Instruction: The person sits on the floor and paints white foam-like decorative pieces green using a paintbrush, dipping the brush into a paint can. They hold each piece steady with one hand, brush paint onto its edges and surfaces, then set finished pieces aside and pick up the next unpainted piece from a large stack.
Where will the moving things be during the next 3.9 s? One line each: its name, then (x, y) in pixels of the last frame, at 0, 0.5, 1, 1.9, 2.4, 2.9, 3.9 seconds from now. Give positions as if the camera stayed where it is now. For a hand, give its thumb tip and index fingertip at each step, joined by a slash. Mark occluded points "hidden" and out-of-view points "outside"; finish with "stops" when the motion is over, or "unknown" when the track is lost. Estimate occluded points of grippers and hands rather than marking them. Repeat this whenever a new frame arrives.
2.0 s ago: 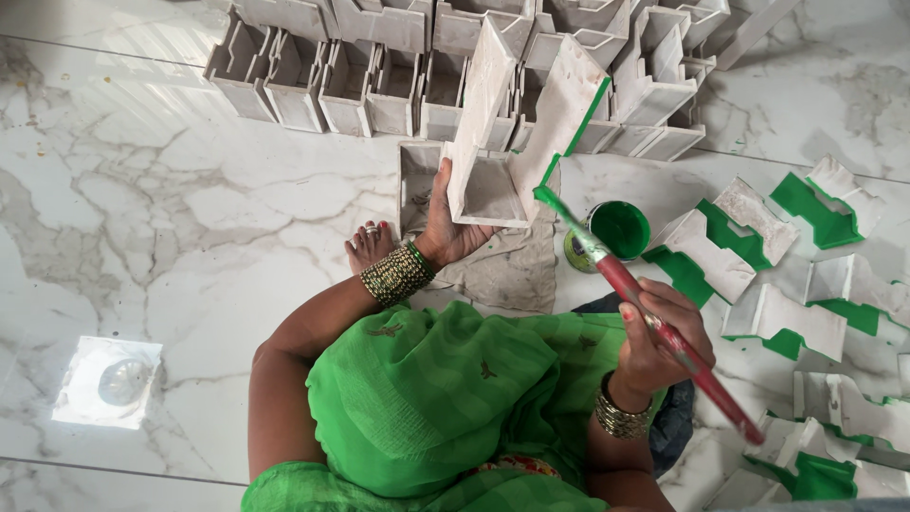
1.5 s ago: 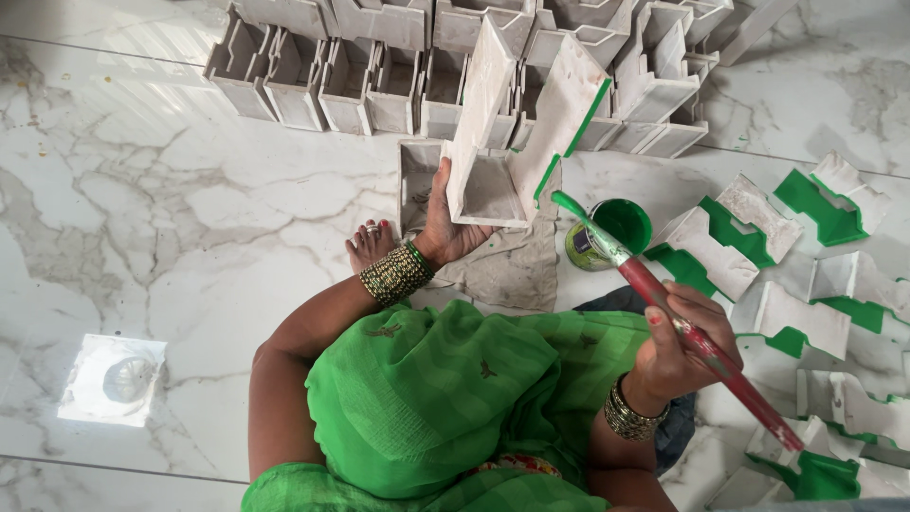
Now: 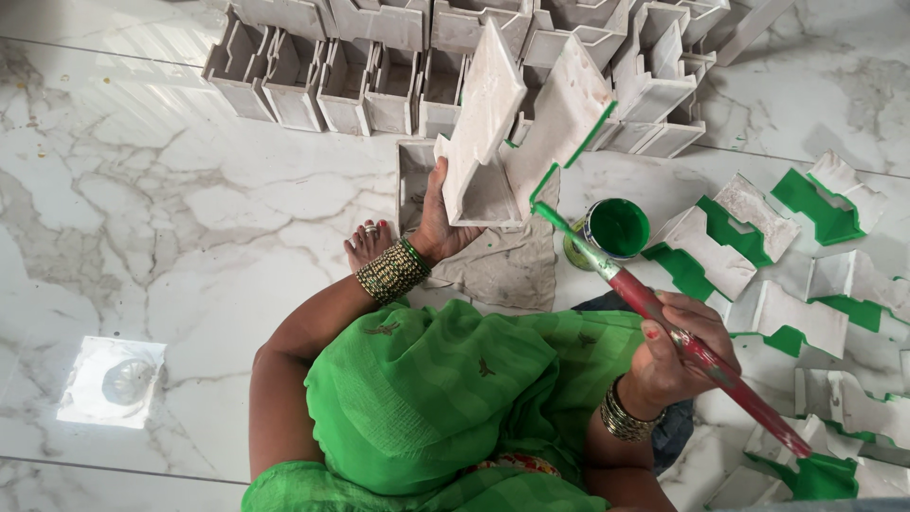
white U-shaped foam piece with green edge: (515, 137) (522, 143) (510, 131) (496, 117) (501, 119) (497, 116) (494, 114)
red-handled paintbrush: (671, 327) (664, 318) (661, 330) (655, 316) (644, 300) (652, 304) (616, 310)
right hand: (650, 319)/(676, 310) (642, 309)/(665, 304) (633, 316)/(654, 307) (640, 312)/(661, 300) (635, 298)/(659, 290) (630, 297)/(653, 290) (591, 299)/(617, 296)

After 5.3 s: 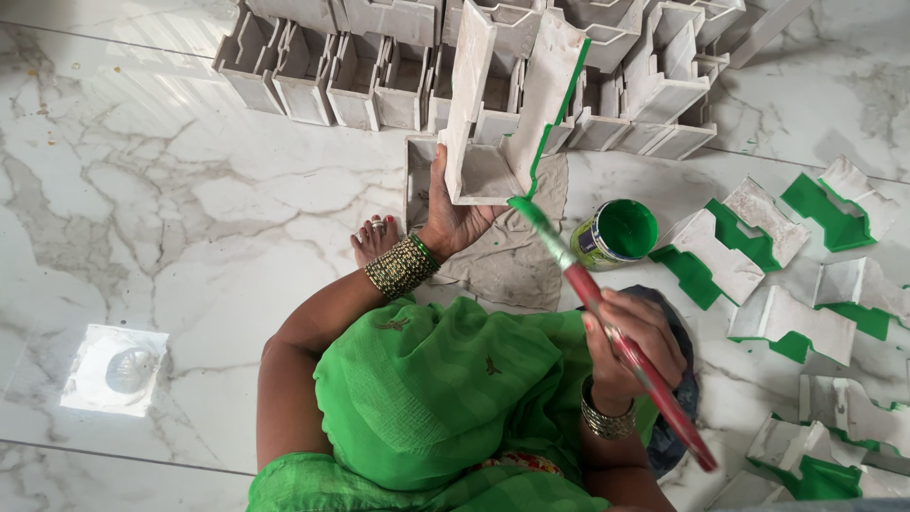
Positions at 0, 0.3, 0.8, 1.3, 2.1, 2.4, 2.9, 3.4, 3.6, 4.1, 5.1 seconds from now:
white U-shaped foam piece with green edge: (506, 111) (507, 109) (511, 113) (514, 115) (516, 123) (532, 144) (537, 149) (506, 102) (510, 111) (520, 117) (520, 115)
red-handled paintbrush: (614, 330) (627, 339) (612, 337) (601, 320) (659, 310) (680, 303) (704, 314) (725, 309) (653, 301) (622, 299) (620, 327)
left hand: (435, 145)/(500, 147) (434, 145)/(497, 147) (438, 148)/(499, 152) (440, 143)/(501, 151) (443, 148)/(501, 155) (457, 158)/(507, 166) (463, 163)/(508, 172) (432, 144)/(489, 143) (441, 147)/(499, 148) (451, 150)/(503, 154) (452, 151)/(502, 152)
right hand: (590, 310)/(614, 309) (601, 314)/(627, 315) (585, 317)/(611, 316) (577, 304)/(597, 302) (632, 298)/(655, 292) (664, 300)/(690, 299) (697, 324)/(727, 320) (738, 323)/(753, 305) (661, 313)/(679, 297) (602, 293)/(622, 289) (590, 307)/(610, 309)

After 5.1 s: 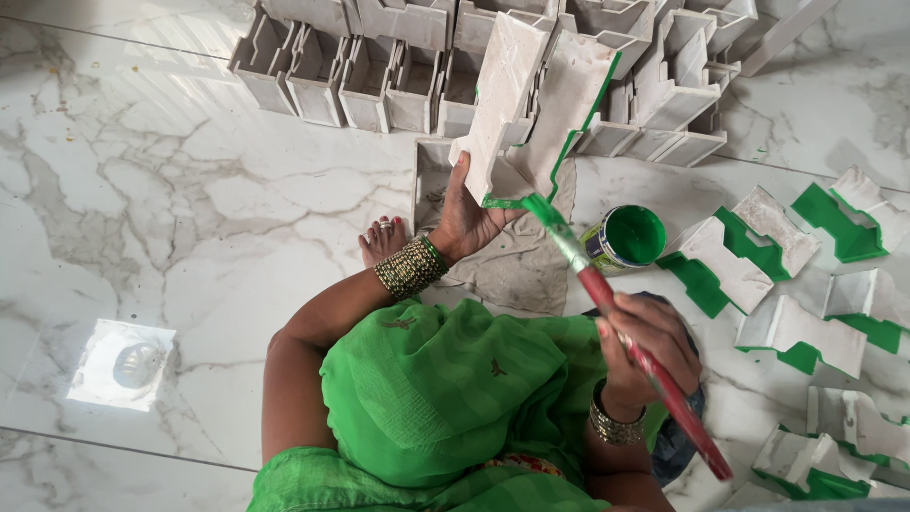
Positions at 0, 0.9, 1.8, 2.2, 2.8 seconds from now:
red-handled paintbrush: (626, 333) (611, 319) (597, 316) (594, 329) (637, 326)
right hand: (596, 312)/(616, 314) (583, 302)/(602, 297) (569, 302)/(586, 299) (569, 313)/(583, 312) (610, 303)/(627, 304)

